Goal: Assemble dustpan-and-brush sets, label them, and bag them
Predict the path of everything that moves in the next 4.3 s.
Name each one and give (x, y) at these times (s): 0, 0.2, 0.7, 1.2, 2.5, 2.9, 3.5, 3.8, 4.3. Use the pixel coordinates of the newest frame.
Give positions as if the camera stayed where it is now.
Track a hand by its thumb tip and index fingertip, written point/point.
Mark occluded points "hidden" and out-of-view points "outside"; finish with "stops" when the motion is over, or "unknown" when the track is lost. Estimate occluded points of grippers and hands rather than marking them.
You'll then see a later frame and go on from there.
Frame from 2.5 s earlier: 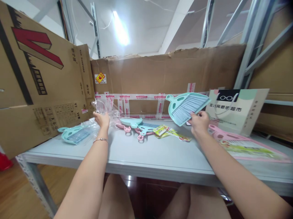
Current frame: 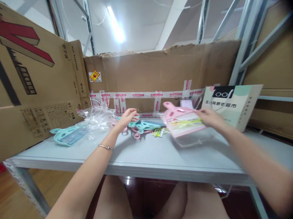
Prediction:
teal dustpan: (133, 120) hidden hidden hidden (120, 120) stops
pink dustpan: hidden (148, 123) (143, 111) (143, 110) (165, 110) (151, 115) (147, 116) (144, 119) (140, 109)
pink hand brush: hidden (147, 121) (140, 110) (140, 109) (164, 109) (150, 113) (145, 114) (147, 119) (163, 106)
yellow-green label card: hidden (150, 127) (148, 112) (147, 110) (174, 110) (161, 113) (167, 113) (167, 120) (168, 138)
clear plastic bag: hidden (150, 129) (147, 112) (147, 110) (104, 108) (95, 119) stops
left hand: (135, 112)/(136, 111) (140, 115)/(139, 115) (132, 109)/(128, 112) (130, 109)/(127, 113) (114, 110)/(103, 107) (143, 117)/(139, 108) (140, 113)/(138, 108) (144, 117)/(143, 111) (135, 109)/(132, 104)

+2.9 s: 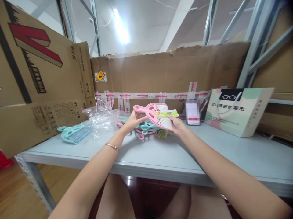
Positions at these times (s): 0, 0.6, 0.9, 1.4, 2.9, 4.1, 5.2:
pink dustpan: (157, 116) (153, 117) (150, 120) (147, 110) (142, 112) (148, 125) (149, 126)
pink hand brush: (156, 114) (154, 115) (155, 120) (172, 107) (183, 102) (174, 106) (149, 124)
yellow-green label card: (167, 114) (172, 115) (173, 122) (175, 143) stops
left hand: (148, 117)/(144, 109) (146, 114)/(143, 109) (150, 118)/(148, 112) (140, 110)/(138, 104) (124, 102)/(122, 97) (143, 116)/(148, 113) (148, 117)/(149, 114)
right hand: (165, 115)/(165, 114) (170, 114)/(173, 111) (152, 119)/(151, 113) (168, 107)/(169, 106) (180, 104)/(183, 106) (177, 104)/(179, 107) (152, 117)/(154, 122)

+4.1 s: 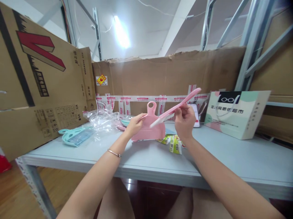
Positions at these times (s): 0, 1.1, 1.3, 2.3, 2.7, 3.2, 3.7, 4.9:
pink dustpan: (149, 128) (149, 128) (152, 129) (151, 129) (148, 130) (147, 129) (148, 131) (147, 117)
pink hand brush: (174, 109) (149, 126) (152, 127) (151, 127) (148, 128) (147, 127) (148, 129) (146, 114)
yellow-green label card: (174, 144) (174, 144) (174, 144) (174, 144) (174, 144) (177, 145) (170, 125) (153, 116)
left hand: (144, 118)/(148, 116) (148, 119)/(150, 117) (148, 120)/(150, 118) (148, 120)/(150, 117) (143, 117)/(145, 120) (143, 117)/(144, 121) (144, 118)/(144, 123) (144, 117)/(141, 109)
right hand: (177, 107)/(179, 110) (153, 120)/(154, 125) (154, 115)/(158, 111) (162, 111)/(161, 112) (175, 138)/(180, 134) (178, 140)/(183, 137) (169, 113)/(168, 113) (165, 113)/(180, 107)

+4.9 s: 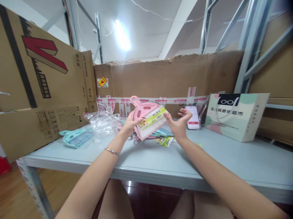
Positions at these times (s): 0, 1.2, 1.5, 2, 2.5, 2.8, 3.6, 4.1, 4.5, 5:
pink dustpan: (147, 119) (163, 116) (158, 127) (168, 119) (179, 122) (169, 130) (156, 120) (153, 121) (152, 127) (151, 125)
pink hand brush: (146, 116) (162, 114) (156, 125) (167, 117) (177, 120) (167, 128) (155, 118) (152, 120) (151, 125) (151, 123)
yellow-green label card: (152, 118) (171, 115) (165, 124) (177, 117) (186, 118) (174, 126) (163, 121) (155, 126) (153, 126) (152, 127)
clear plastic bag: (103, 123) (108, 122) (110, 122) (126, 113) (129, 119) (130, 120) (141, 112) (145, 113) (148, 123) (151, 121)
left hand: (144, 119)/(141, 111) (129, 121)/(129, 121) (129, 118)/(129, 120) (118, 112)/(120, 112) (119, 108)/(117, 114) (120, 108)/(119, 114) (135, 111)/(146, 114) (150, 128)/(149, 122) (147, 125)/(147, 128) (147, 127)/(144, 124)
right hand: (164, 115)/(179, 109) (167, 116)/(166, 112) (162, 123)/(158, 121) (172, 116)/(167, 114) (181, 118)/(173, 117) (171, 126)/(164, 124) (160, 121)/(160, 118) (163, 119)/(162, 118) (161, 123)/(162, 122) (161, 124)/(162, 123)

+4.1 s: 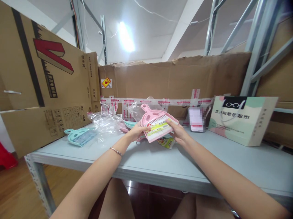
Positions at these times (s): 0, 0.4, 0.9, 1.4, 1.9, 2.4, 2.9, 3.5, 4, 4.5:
pink dustpan: (156, 122) (154, 128) (154, 125) (152, 125) (153, 120) (153, 117) (158, 138) (169, 152) (167, 152) (196, 144)
pink hand brush: (155, 120) (154, 126) (153, 123) (152, 123) (153, 119) (153, 116) (157, 136) (167, 148) (166, 149) (194, 140)
yellow-green label card: (158, 127) (155, 127) (155, 128) (153, 125) (154, 121) (153, 118) (160, 143) (171, 159) (168, 159) (200, 152)
clear plastic bag: (148, 114) (151, 124) (154, 122) (152, 123) (153, 121) (153, 119) (159, 144) (171, 157) (168, 155) (198, 148)
left hand: (153, 129)/(152, 122) (150, 125)/(150, 129) (150, 128)/(147, 125) (146, 122)/(146, 124) (146, 122)/(144, 125) (145, 123)/(145, 123) (146, 143)/(143, 156) (157, 186)/(152, 160) (148, 157)/(145, 161) (162, 157)/(159, 150)
right hand: (166, 120)/(165, 119) (164, 124)/(165, 123) (164, 125)/(165, 124) (163, 128)/(162, 124) (163, 126)/(163, 125) (164, 124)/(164, 124) (174, 150)/(174, 149) (195, 180)/(196, 153) (184, 158)/(188, 157) (221, 143)/(225, 146)

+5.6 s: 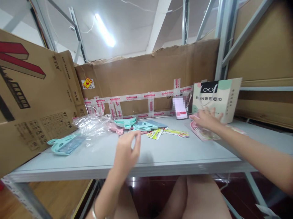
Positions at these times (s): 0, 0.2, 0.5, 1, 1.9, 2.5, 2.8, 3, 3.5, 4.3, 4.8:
teal dustpan: (125, 121) (125, 121) (129, 121) (129, 116) (152, 131) (141, 140) (143, 142) (144, 143) (144, 137) (140, 138) (141, 133)
teal hand brush: (149, 125) (149, 125) (149, 125) (149, 125) (149, 125) (149, 125) (148, 126) (148, 127) (155, 111) (130, 136) (131, 133)
left hand: (140, 134)/(143, 133) (134, 115)/(135, 117) (132, 124)/(129, 122) (119, 117)/(122, 111) (138, 116)/(138, 117) (138, 125)/(140, 119) (140, 128)/(142, 123) (141, 129)/(142, 124) (138, 124)/(140, 121) (138, 124)/(141, 121) (139, 116)/(141, 119)
right hand: (189, 114)/(195, 112) (166, 112)/(167, 112) (156, 121)/(155, 122) (165, 116)/(163, 118) (158, 126)/(152, 124) (153, 126)/(153, 119) unknown

